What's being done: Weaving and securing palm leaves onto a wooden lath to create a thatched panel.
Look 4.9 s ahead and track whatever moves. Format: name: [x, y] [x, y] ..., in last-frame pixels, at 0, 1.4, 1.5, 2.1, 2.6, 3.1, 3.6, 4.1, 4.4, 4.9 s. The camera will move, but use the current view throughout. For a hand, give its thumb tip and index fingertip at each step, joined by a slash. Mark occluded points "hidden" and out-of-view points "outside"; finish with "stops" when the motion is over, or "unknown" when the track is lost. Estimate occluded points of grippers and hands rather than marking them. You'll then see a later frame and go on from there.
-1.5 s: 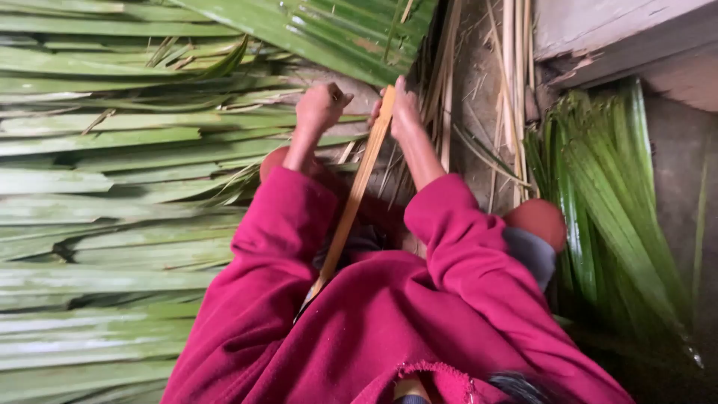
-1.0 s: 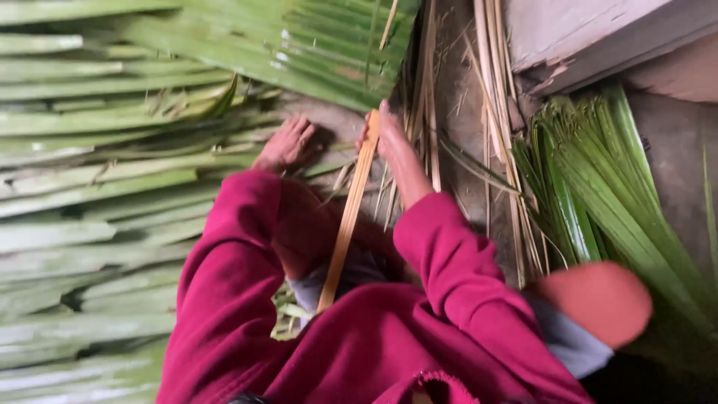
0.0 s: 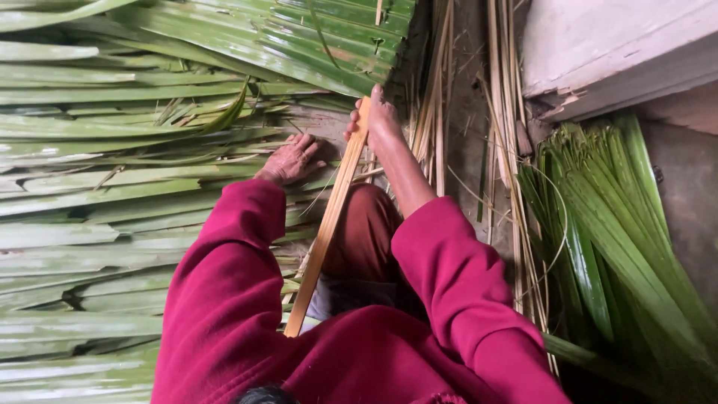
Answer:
wooden lath: [332, 213] [389, 170] [389, 170] [389, 170] [389, 170] [389, 170] [389, 170] [314, 96] [313, 106] [323, 118]
stitched palm thatch panel: [325, 39] [325, 39] [325, 39] [325, 39] [325, 39] [325, 39] [325, 39] outside outside outside
left hand: [323, 166]/[320, 145] [350, 164]/[349, 146] [355, 173]/[354, 155] [354, 197]/[352, 184] [347, 198]/[345, 182] [320, 136]/[313, 123] [316, 48]/[313, 53] [344, 38]/[342, 58] [343, 44]/[339, 63] [356, 49]/[349, 67]
right hand: [382, 86]/[358, 104] [409, 119]/[410, 78] [405, 130]/[406, 90] [397, 139]/[401, 99] [394, 133]/[402, 91] [375, 74]/[387, 23] [347, 40]/outside [353, 18]/outside [356, 28]/outside [513, 181]/[533, 174]

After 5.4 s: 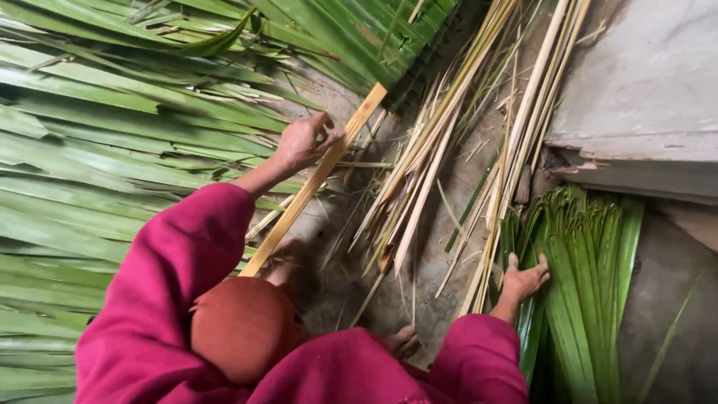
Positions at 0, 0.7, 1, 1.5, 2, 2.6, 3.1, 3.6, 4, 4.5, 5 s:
wooden lath: [315, 181] [310, 156] [304, 156] [295, 179] [290, 158] [282, 162] stops
stitched palm thatch panel: [365, 34] [365, 22] [360, 24] [342, 32] [329, 23] [269, 12] stops
long green palm leaves: [510, 241] [496, 262] [474, 284] [473, 288] [478, 276] [359, 152] [374, 181] [366, 172] [363, 179] [362, 167] [342, 98]
left hand: [340, 133]/[329, 127] [350, 113]/[344, 89] [352, 111]/[343, 86] [343, 156]/[349, 144] [334, 112]/[329, 91] [351, 119]/[352, 115] [361, 136]/[356, 127] [348, 132]/[350, 127] [345, 129]/[345, 131] [334, 125]/[332, 130] [277, 36]/[272, 44]
right hand: [512, 257]/[540, 258] [517, 289]/[535, 280] [485, 276]/[491, 274] [522, 311]/[529, 312] [469, 282]/[485, 280] [340, 155]/[368, 138] [373, 185]/[389, 182] [366, 159]/[375, 133] [361, 161]/[366, 135] [362, 156]/[360, 130] [355, 112]/[360, 87]

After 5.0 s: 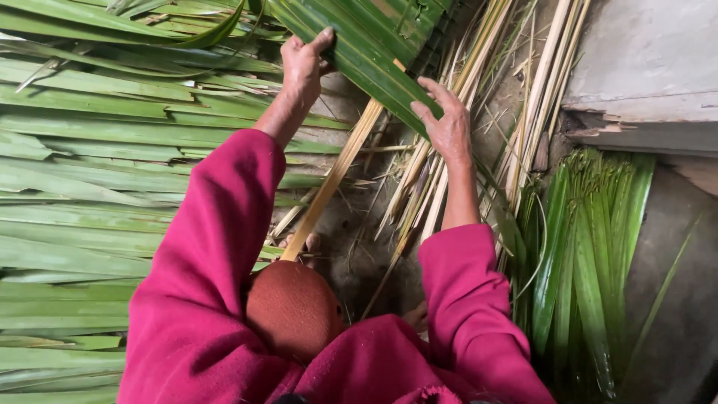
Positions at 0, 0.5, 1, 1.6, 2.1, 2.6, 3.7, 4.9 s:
long green palm leaves: [398, 93] [456, 118] [429, 117] [421, 105] [422, 104] [418, 104] [413, 105] [421, 105]
left hand: [328, 31]/[320, 40] [334, 35]/[318, 50] [335, 34]/[331, 38] [336, 32]/[330, 40] [329, 34]/[316, 52] [331, 35]/[325, 45] [327, 35]/[315, 54] [382, 71]/[372, 101]
right hand: [415, 108]/[420, 81] [474, 142]/[502, 122] [441, 128]/[457, 107] [428, 95]/[425, 79] [424, 96]/[421, 72] [421, 98]/[426, 76] [409, 102]/[422, 106] [396, 77]/[418, 105]

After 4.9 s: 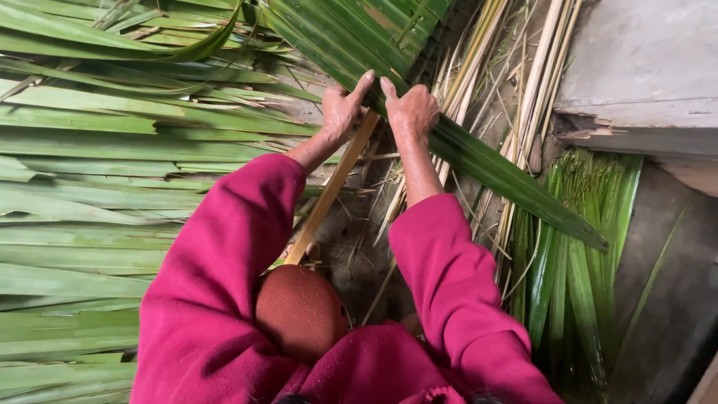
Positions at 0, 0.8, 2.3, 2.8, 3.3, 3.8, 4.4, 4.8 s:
long green palm leaves: [409, 107] [411, 112] [314, 57] [318, 61] [328, 65] stops
left hand: [370, 75]/[361, 105] [367, 76]/[369, 91] [292, 28]/[297, 42] [327, 51]/[319, 51] [315, 39]/[306, 37] [265, 41]/[301, 34] [284, 23]/[301, 41] [317, 42]/[301, 33]
right hand: [383, 80]/[406, 106] [380, 80]/[398, 107] [387, 92]/[397, 99] [388, 105]/[389, 103] [381, 100]/[396, 104] [382, 99]/[392, 102] [379, 99]/[379, 95] [380, 99]/[379, 97]

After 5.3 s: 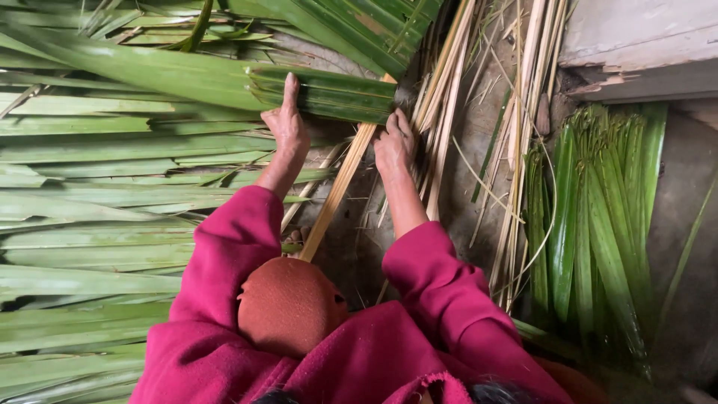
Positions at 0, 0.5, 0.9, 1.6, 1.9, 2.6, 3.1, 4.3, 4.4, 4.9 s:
long green palm leaves: [286, 90] [288, 84] [295, 76] [306, 65] [310, 65] [320, 60] [329, 62] stops
thin green stitching strip: [411, 22] [411, 22] [411, 22] [411, 22] [411, 22] [411, 22] [411, 22] [425, 28] [442, 28] [441, 27]
left hand: [295, 83]/[294, 82] [292, 71]/[301, 94] [298, 62]/[306, 77] [301, 49]/[309, 69] [306, 46]/[306, 48] [305, 31]/[305, 39] [320, 30]/[317, 61] [370, 71]/[370, 78] stops
right hand: [392, 118]/[397, 107] [392, 116]/[397, 104] [394, 111]/[401, 102] [391, 113]/[374, 111] [403, 94]/[406, 88] [402, 70]/[401, 69] [410, 74]/[410, 76] [409, 71]/[429, 75] [407, 78]/[411, 70] [402, 75]/[406, 69]

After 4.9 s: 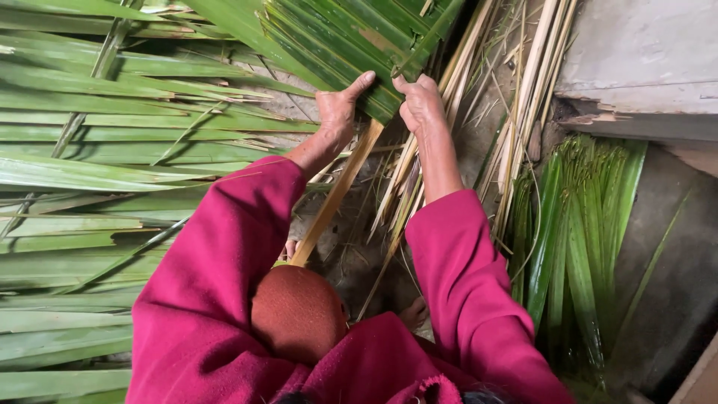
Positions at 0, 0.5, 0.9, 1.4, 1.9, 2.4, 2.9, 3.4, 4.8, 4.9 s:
stitched palm thatch panel: [376, 30] [378, 14] outside [362, 7] [364, 31] [362, 33] [367, 32] [369, 32] [367, 19] [362, 20]
long green palm leaves: [320, 64] [314, 56] [305, 50] [307, 51] [311, 58] [312, 57] [313, 56] [315, 54] [300, 37] [298, 37]
thin green stitching strip: [435, 34] [478, 30] [501, 14] [647, 168] [436, 264] [390, 278] [385, 265] [350, 259] [314, 81] [315, 88]
left hand: [370, 77]/[362, 79] [367, 73]/[360, 77] [365, 66]/[358, 78] [362, 70]/[356, 79] [365, 71]/[358, 77] [369, 68]/[363, 86] [369, 68]/[363, 81] [371, 69]/[366, 77] [353, 41]/[358, 43] [349, 40]/[354, 37]
right hand: [394, 80]/[397, 74] [439, 43]/[455, 29] outside [449, 16]/[448, 6] [407, 74]/[411, 74] [400, 79]/[399, 81] [401, 76]/[401, 79] [399, 78]/[400, 82] [414, 154]/[407, 123] [420, 114]/[420, 108]

